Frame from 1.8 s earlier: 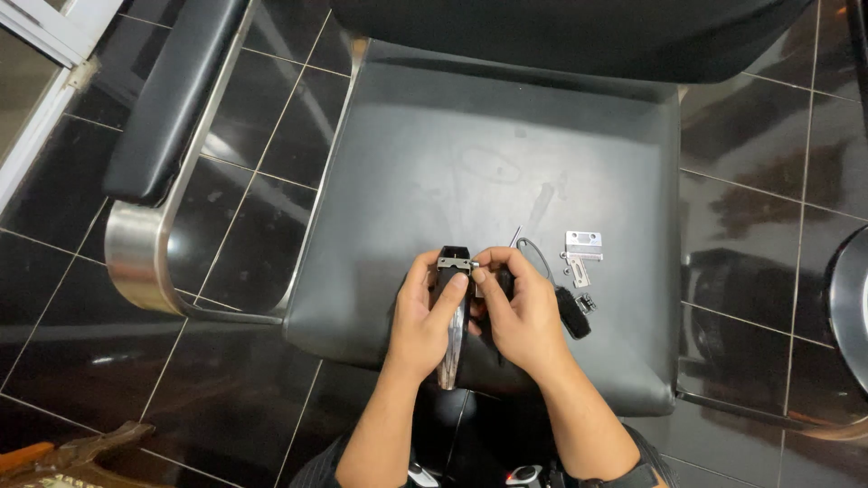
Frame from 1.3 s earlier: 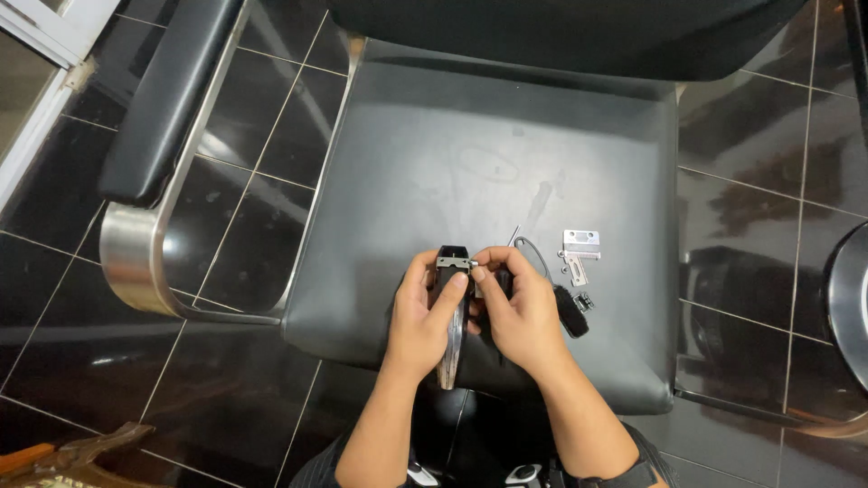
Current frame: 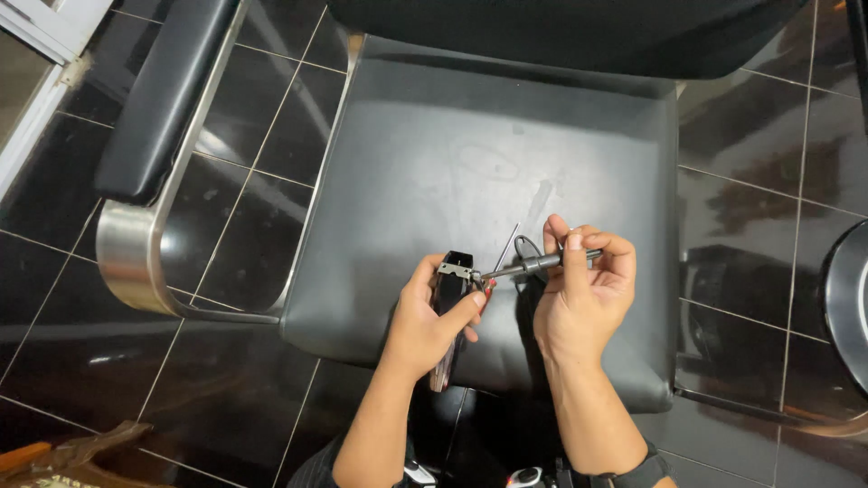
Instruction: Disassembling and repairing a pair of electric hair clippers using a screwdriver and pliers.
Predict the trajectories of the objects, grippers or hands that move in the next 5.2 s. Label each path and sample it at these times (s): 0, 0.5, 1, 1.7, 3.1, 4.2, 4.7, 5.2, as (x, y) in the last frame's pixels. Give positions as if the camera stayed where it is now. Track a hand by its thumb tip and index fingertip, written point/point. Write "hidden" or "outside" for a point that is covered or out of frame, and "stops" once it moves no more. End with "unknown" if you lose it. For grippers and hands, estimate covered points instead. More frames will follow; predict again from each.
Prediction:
black-handled screwdriver: (542, 263) (541, 264) (531, 258) (525, 252) (520, 245) (519, 247) (507, 243) (509, 247)
left hand: (482, 294)/(469, 267) (484, 293)/(470, 268) (477, 289)/(456, 255) (471, 287)/(451, 258) (468, 283)/(449, 254) (466, 283)/(447, 254) (459, 278)/(441, 250) (460, 278)/(443, 253)
right hand: (574, 236)/(588, 240) (570, 239)/(586, 243) (569, 249)/(569, 227) (556, 245)/(581, 237) (553, 248)/(583, 230) (557, 244)/(580, 239) (549, 246)/(573, 223) (551, 247)/(572, 236)

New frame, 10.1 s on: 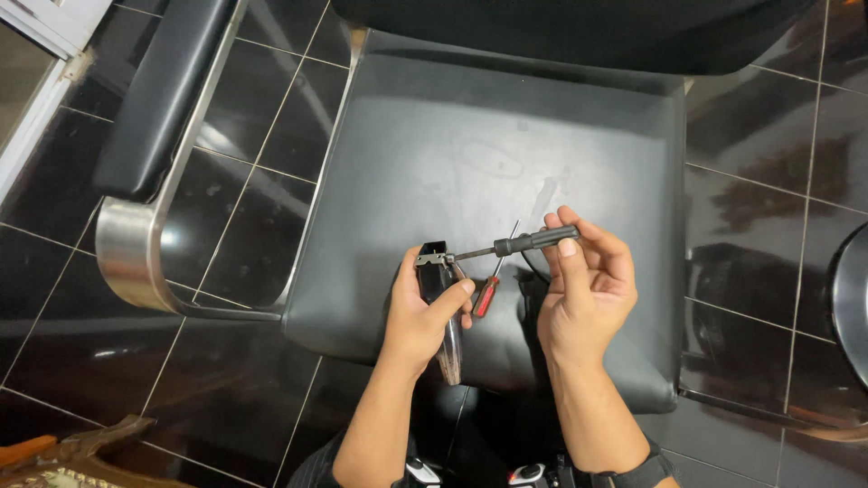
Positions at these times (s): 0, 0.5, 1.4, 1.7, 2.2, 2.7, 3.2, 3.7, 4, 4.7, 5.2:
black hair clipper body: (438, 294) (438, 294) (439, 295) (439, 295) (439, 295) (450, 294) (455, 294) (454, 294) (454, 295) (453, 293) (460, 313)
black-handled screwdriver: (518, 244) (516, 243) (516, 244) (515, 246) (515, 244) (540, 305) (521, 288) (511, 284) (511, 283) (522, 289) (532, 305)
left hand: (470, 283)/(450, 252) (468, 282)/(449, 251) (468, 284)/(447, 250) (469, 284)/(446, 250) (468, 284)/(447, 250) (467, 295)/(458, 252) (479, 296)/(461, 251) (476, 295)/(459, 252) (474, 294)/(459, 252) (467, 303)/(457, 256) (480, 325)/(465, 277)
right hand: (566, 242)/(581, 226) (569, 241)/(581, 227) (561, 244)/(575, 225) (560, 246)/(576, 231) (563, 242)/(576, 225) (556, 236)/(552, 234) (482, 278)/(480, 267) (479, 279)/(474, 266) (478, 276)/(476, 270) (484, 288)/(480, 271) (490, 314)/(493, 296)

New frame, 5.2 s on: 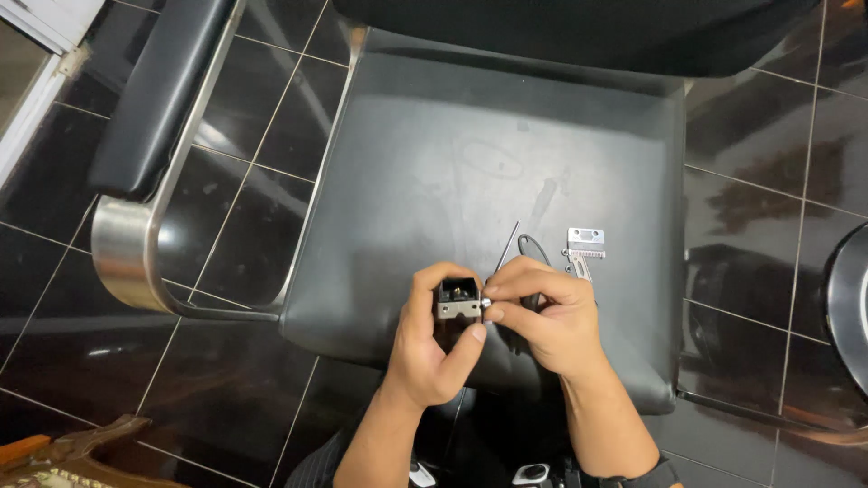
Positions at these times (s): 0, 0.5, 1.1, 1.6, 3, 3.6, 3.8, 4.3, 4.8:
black hair clipper body: (458, 312) (472, 347) (479, 371) (467, 362) (447, 360) (440, 354) stops
black-handled screwdriver: (530, 304) hidden hidden hidden (585, 317) (615, 400) (586, 404) (569, 402) (569, 400)
left hand: (479, 324)/(464, 276) (505, 342)/(484, 307) (516, 383)/(503, 339) (506, 389)/(495, 324) (457, 378)/(466, 334) (443, 369)/(454, 329) stops
right hand: (489, 313)/(492, 295) (507, 347)/(516, 339) (518, 369)/(524, 357) (506, 379)/(519, 358) (603, 297)/(604, 244) (776, 441)/(732, 395) (680, 403)/(697, 400) (647, 404)/(670, 403) (602, 427)/(593, 408)

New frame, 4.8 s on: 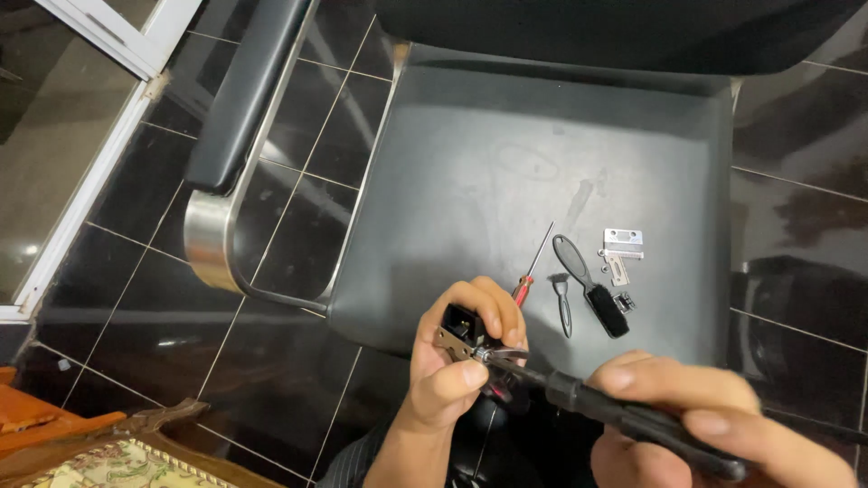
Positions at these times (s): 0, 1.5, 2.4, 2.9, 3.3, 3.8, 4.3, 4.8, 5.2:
black hair clipper body: (476, 348) (471, 344) (473, 343) (474, 343) (473, 343) (473, 341) (466, 325) stops
black-handled screwdriver: (604, 408) (591, 399) (596, 396) (604, 392) (601, 393) (599, 385) (582, 333) (589, 321) (587, 305)
left hand: (477, 365)/(491, 327) (476, 356)/(484, 322) (476, 356)/(487, 321) (480, 355)/(488, 321) (479, 357)/(487, 322) (477, 354)/(488, 319) (475, 330)/(479, 301) (478, 330)/(481, 300) (479, 319)/(482, 291)
right hand: (638, 437)/(629, 417) (702, 441)/(714, 413) (708, 434)/(717, 402) (738, 421)/(694, 373) (699, 410)/(711, 398) (658, 414)/(722, 403) (644, 361)/(681, 343) (665, 321)/(692, 323) (661, 314)/(685, 322)

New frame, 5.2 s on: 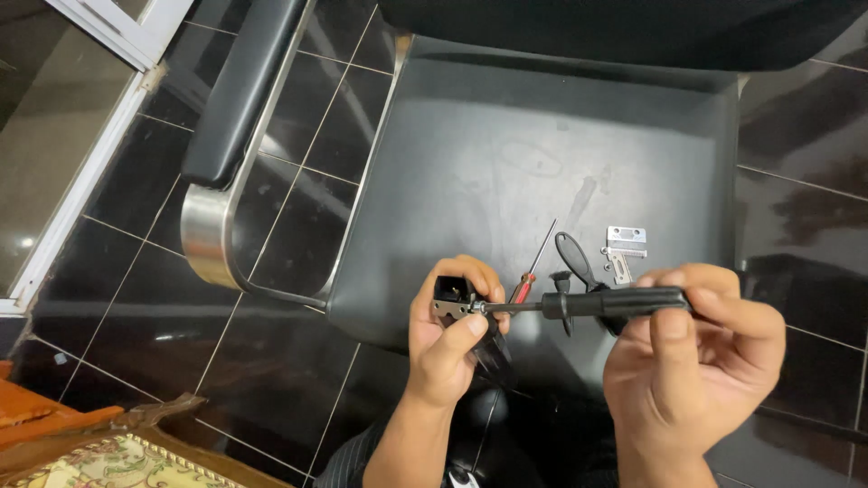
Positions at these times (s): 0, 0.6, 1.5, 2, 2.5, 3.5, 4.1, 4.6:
black hair clipper body: (465, 317) (464, 310) (464, 310) (462, 309) (462, 309) (458, 307) (460, 295) (462, 294)
black-handled screwdriver: (589, 304) (593, 289) (593, 289) (590, 290) (589, 291) (569, 291) (559, 262) (555, 261)
left hand: (480, 317)/(483, 288) (495, 319)/(489, 289) (500, 325)/(492, 294) (499, 321)/(489, 291) (500, 319)/(488, 292) (486, 306)/(476, 285) (494, 287)/(482, 282) (494, 285)/(479, 282)
right hand: (664, 313)/(688, 321) (669, 273)/(697, 282) (667, 282)/(705, 254) (657, 283)/(682, 296) (662, 291)/(686, 286) (639, 303)/(673, 302) (618, 249)/(636, 237) (611, 247)/(623, 239)

